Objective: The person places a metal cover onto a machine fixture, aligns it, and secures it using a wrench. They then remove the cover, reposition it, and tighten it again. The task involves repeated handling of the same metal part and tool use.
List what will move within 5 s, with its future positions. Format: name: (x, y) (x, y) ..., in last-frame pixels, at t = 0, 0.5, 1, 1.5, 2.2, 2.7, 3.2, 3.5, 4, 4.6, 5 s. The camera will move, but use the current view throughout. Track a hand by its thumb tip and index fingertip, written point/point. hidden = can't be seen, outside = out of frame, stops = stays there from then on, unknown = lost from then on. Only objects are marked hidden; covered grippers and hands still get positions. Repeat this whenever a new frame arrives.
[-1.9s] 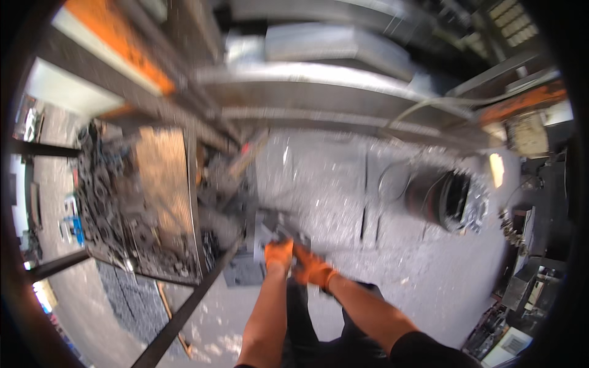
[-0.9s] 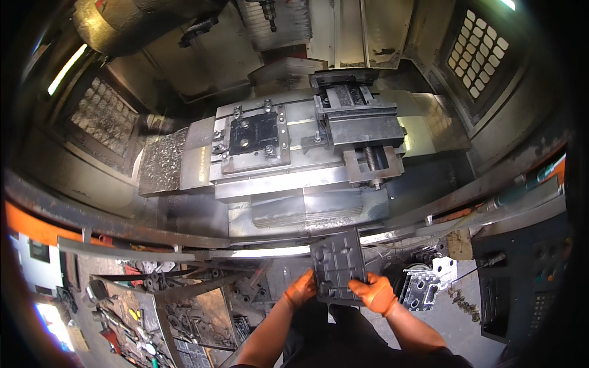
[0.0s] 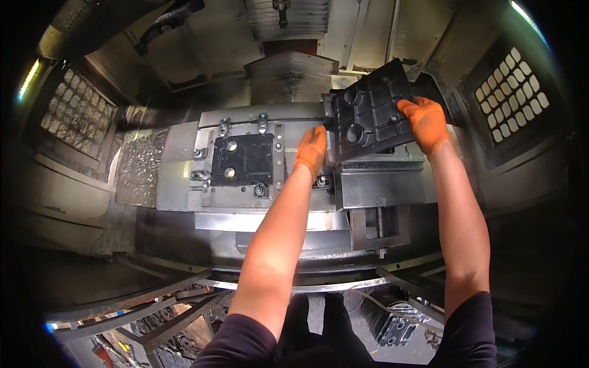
dark ribbed metal cover with two holes: (373, 112) (366, 124) (362, 128) (364, 128) (365, 126) (365, 126) (365, 126) (365, 126) (370, 128) stops
left hand: (322, 128)/(322, 128) (335, 126)/(330, 132) (332, 132)/(330, 142) (331, 130)/(328, 139) (284, 285)/(282, 284) (270, 307)/(268, 305) (274, 308)/(272, 306) (281, 233)/(280, 228) (328, 95)/(320, 97) stops
right hand: (401, 103)/(405, 104) (396, 124)/(398, 127) (386, 135)/(391, 138) (388, 131)/(395, 132) (407, 163)/(401, 151) (409, 160)/(402, 150) (409, 161)/(402, 149) (407, 148)/(408, 144) stops

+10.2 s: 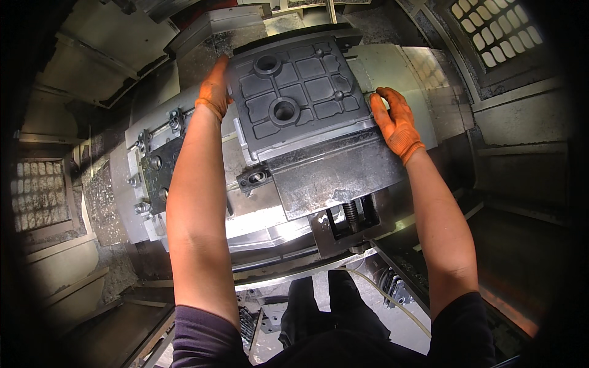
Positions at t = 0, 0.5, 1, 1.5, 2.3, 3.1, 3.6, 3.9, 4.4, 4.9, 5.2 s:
dark ribbed metal cover with two holes: (297, 92) (299, 92) (293, 94) (293, 94) (293, 94) (289, 89) (320, 48) (409, 78) (408, 89) (388, 98) (387, 94)
small gray metal shim: hidden hidden hidden hidden (327, 235) (260, 159) (230, 125) (229, 63) (225, 65) (236, 61) (237, 61)
left hand: (229, 58)/(229, 61) (229, 58)/(231, 63) (226, 181)/(239, 168) (267, 287)/(273, 274) (297, 261)/(303, 228) (231, 225)/(236, 208) (222, 137)/(219, 127) (234, 63)/(231, 62) (239, 65)/(228, 65) (235, 62)/(223, 74) (241, 60)/(219, 73)
right hand: (375, 99)/(381, 91) (375, 100)/(382, 91) (371, 104)/(382, 90) (366, 189)/(370, 172) (362, 255)/(345, 233) (296, 100)/(273, 61) (319, 64)/(323, 8) (386, 106)/(428, 19) (395, 114)/(431, 33) (372, 124)/(414, 34) (376, 117)/(420, 32)

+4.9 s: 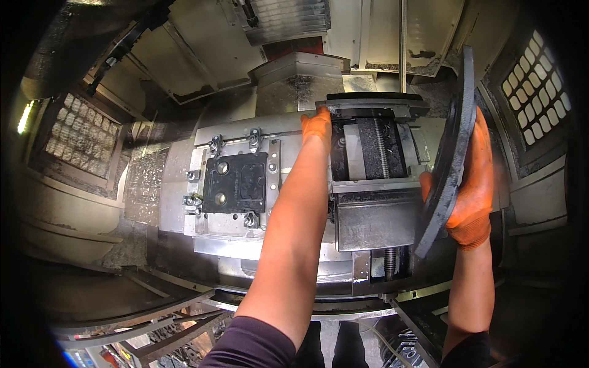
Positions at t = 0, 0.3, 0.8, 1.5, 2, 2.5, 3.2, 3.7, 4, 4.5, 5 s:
dark ribbed metal cover with two holes: (449, 152) (449, 149) (427, 145) (375, 141) (371, 142) (370, 143) (370, 145) (375, 143) stops
left hand: (322, 105)/(305, 112) (327, 105)/(304, 110) (315, 101)/(300, 107) (271, 304)/(266, 294) (257, 320)/(252, 310) (290, 248)/(283, 231) (333, 143)/(332, 157) (336, 140)/(333, 148) (321, 141)/(321, 141) (315, 131)/(317, 131) (325, 102)/(324, 106)
right hand: (434, 173)/(469, 110) (436, 169)/(473, 109) (429, 169)/(448, 102) (381, 152)/(371, 114) (377, 152)/(364, 117) (371, 152)/(360, 116) (413, 148)/(415, 157) (410, 140)/(418, 143) (432, 156)/(435, 158) (431, 168)/(432, 164) (427, 169)/(436, 165)

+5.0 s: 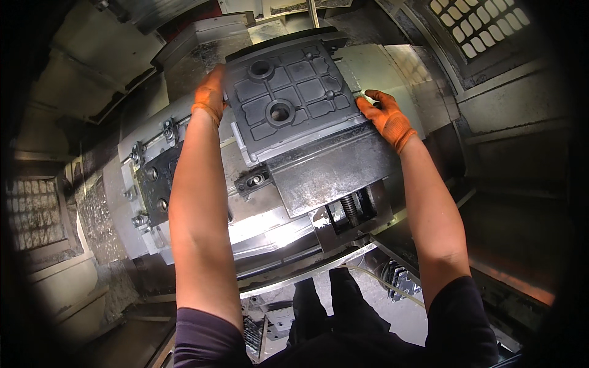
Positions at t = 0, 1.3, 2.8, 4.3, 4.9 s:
dark ribbed metal cover with two holes: (292, 95) (288, 94) (290, 93) (295, 72) (365, 340)
left hand: (223, 66)/(225, 70) (219, 67)/(225, 70) (215, 88)/(227, 91) (223, 135)/(231, 125) outside
right hand: (359, 101)/(368, 93) (355, 102)/(369, 93) (359, 100)/(372, 91) (317, 78)/(297, 34) outside/(334, 330)

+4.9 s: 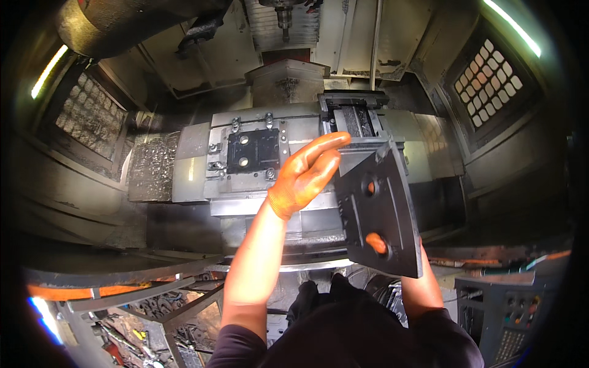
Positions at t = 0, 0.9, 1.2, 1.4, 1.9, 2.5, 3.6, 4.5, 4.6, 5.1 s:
dark ribbed metal cover with two holes: (382, 212) (360, 261) (373, 196) (372, 166) (366, 158) (365, 166) stops
small gray metal shim: hidden (323, 189) hidden hidden hidden (311, 228) (459, 310) hidden hidden hidden
left hand: (337, 160)/(343, 137) (314, 209)/(316, 179) (251, 257)/(244, 235) (256, 289)/(254, 272) (271, 288)/(263, 274) (317, 240)/(307, 214) (353, 300)/(353, 289) (272, 323)/(270, 318) (264, 329)/(260, 322) (154, 360)/(148, 360)
right hand: (371, 227)/(369, 183) (351, 292)/(355, 242) (371, 207)/(379, 177) (377, 175)/(378, 151) (365, 162)/(361, 141) (359, 183)/(363, 166) (463, 312)/(460, 315) (416, 296)/(421, 290) (383, 285)/(386, 275) (302, 274)/(303, 264)

